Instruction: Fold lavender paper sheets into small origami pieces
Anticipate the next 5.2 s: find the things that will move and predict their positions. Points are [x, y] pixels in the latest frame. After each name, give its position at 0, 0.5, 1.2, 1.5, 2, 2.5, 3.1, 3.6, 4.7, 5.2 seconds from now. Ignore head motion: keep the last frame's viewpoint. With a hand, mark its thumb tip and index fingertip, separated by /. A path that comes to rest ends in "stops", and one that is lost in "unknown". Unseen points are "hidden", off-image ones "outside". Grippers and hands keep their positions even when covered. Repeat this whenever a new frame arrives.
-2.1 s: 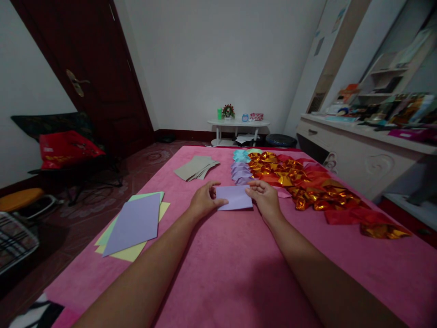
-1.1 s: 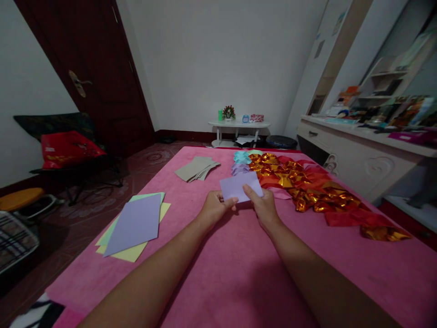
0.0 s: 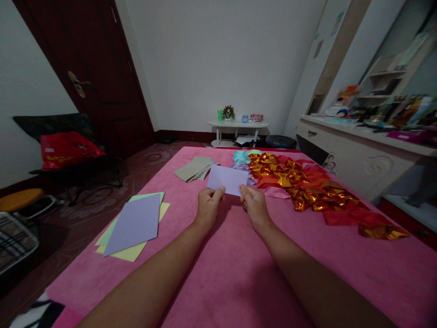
small lavender paper sheet: [228, 180] [231, 177] [239, 186] [235, 194] [235, 202] [237, 201] [235, 200] [233, 200] [232, 207] [231, 207]
left hand: [223, 187]/[221, 202] [219, 183]/[224, 195] [227, 190]/[228, 203] [228, 188]/[228, 190] [229, 191]/[228, 191] [226, 190]/[224, 189] [223, 188]/[222, 187] [222, 187]/[221, 188] [228, 196]/[230, 197] [228, 196]/[231, 197]
right hand: [242, 185]/[243, 201] [246, 185]/[250, 198] [249, 183]/[247, 185] [242, 190]/[239, 191] [240, 189]/[241, 195] [244, 188]/[247, 196] [244, 188]/[247, 196] [239, 191]/[240, 195] [235, 196]/[236, 198] [235, 196]/[235, 199]

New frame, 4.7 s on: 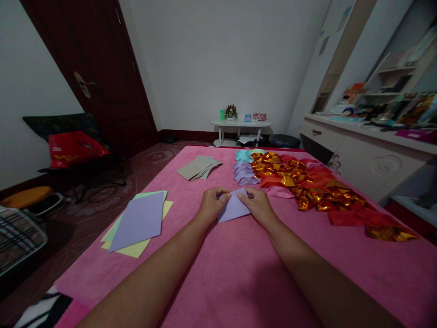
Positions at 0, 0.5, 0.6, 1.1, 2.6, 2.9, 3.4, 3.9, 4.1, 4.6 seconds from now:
small lavender paper sheet: [234, 206] [234, 206] [234, 206] [233, 206] [240, 196] [243, 191] [240, 182] [237, 180] [248, 176] [235, 184]
left hand: [231, 195]/[233, 196] [231, 195]/[233, 196] [231, 195]/[233, 196] [231, 195]/[233, 195] [226, 184]/[224, 188] [241, 195]/[236, 208] [237, 190]/[233, 202] [231, 187]/[225, 200] [215, 179]/[210, 195] [224, 183]/[220, 172]
right hand: [238, 195]/[238, 198] [238, 195]/[238, 198] [238, 195]/[238, 198] [238, 195]/[238, 198] [250, 185]/[253, 194] [253, 183]/[253, 188] [234, 190]/[238, 197] [250, 182]/[251, 197] [259, 180]/[259, 194] [247, 184]/[248, 199]

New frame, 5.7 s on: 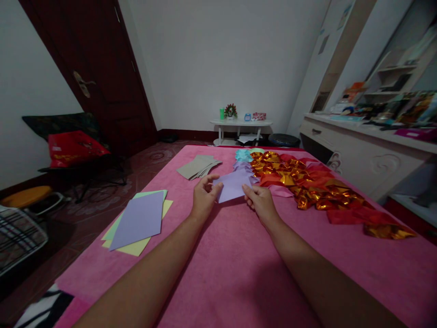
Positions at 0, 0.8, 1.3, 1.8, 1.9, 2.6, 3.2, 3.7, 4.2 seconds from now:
small lavender paper sheet: [232, 186] [232, 190] [231, 181] [234, 245] [233, 243] [231, 228] [232, 230] stops
left hand: [223, 184]/[219, 178] [224, 188]/[224, 188] [223, 194]/[227, 192] [221, 269]/[237, 260] [217, 270]/[237, 245] [222, 242]/[223, 253] [221, 240]/[217, 254] [218, 243]/[214, 255] [218, 243]/[213, 255]
right hand: [244, 185]/[246, 199] [242, 193]/[240, 190] [249, 196]/[238, 188] [259, 260]/[244, 262] [263, 260]/[243, 255] [255, 238]/[245, 240] [254, 241]/[255, 249] [253, 237]/[258, 248] [253, 238]/[259, 249]

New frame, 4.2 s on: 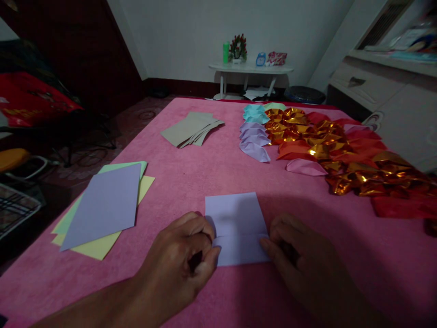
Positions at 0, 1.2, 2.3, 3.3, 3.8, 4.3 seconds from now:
small lavender paper sheet: [237, 229] [237, 228] [257, 176] [261, 176] [245, 168] [239, 166]
left hand: [216, 248]/[209, 266] [215, 252]/[206, 209] [239, 181]/[240, 191] [257, 196]/[245, 197] [252, 191]/[245, 191] [238, 183]/[229, 195]
right hand: [268, 237]/[277, 255] [261, 239]/[272, 242] [255, 195]/[254, 182] [261, 196]/[260, 184] unknown

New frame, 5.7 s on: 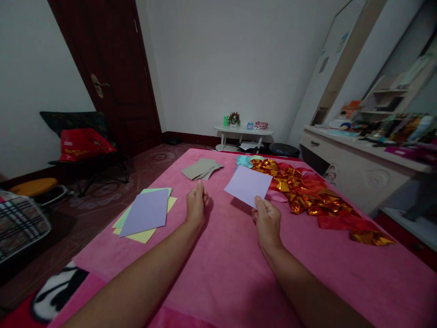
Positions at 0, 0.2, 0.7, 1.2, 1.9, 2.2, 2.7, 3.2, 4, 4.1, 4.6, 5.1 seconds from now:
small lavender paper sheet: hidden [232, 189] [243, 187] [233, 191] [232, 201] [236, 209] [236, 210] [235, 209] [236, 210] [236, 210] [241, 206] [248, 203]
left hand: [204, 182]/[206, 197] [239, 198]/[234, 205] [219, 186]/[221, 195] [220, 188]/[219, 201] [225, 198]/[225, 184] [223, 215]/[237, 199] [223, 214]/[235, 210] [223, 215]/[233, 211] [225, 215]/[232, 216] [225, 215]/[232, 217] [227, 213]/[236, 215] [228, 218]/[242, 221]

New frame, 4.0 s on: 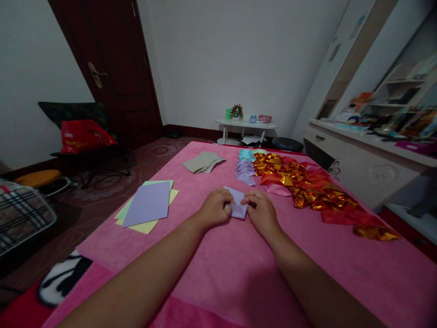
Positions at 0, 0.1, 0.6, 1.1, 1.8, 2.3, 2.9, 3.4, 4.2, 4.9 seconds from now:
small lavender paper sheet: [238, 203] [238, 203] [243, 199] [250, 196] [253, 193] [249, 190] [244, 182] [241, 202] stops
left hand: [226, 209]/[234, 210] [226, 209]/[234, 210] [228, 207]/[238, 208] [230, 211]/[244, 214] [230, 200]/[240, 195] [232, 192]/[236, 187] [231, 190]/[233, 190] [228, 185]/[225, 192] [237, 201]/[234, 186] [236, 196]/[235, 192]
right hand: [251, 207]/[241, 204] [251, 206]/[241, 204] [259, 200]/[249, 199] [270, 195]/[262, 192] [271, 194]/[266, 190] [263, 192]/[264, 188] [261, 189]/[259, 191] [254, 190]/[257, 182] [247, 202]/[247, 188] [246, 196]/[244, 192]

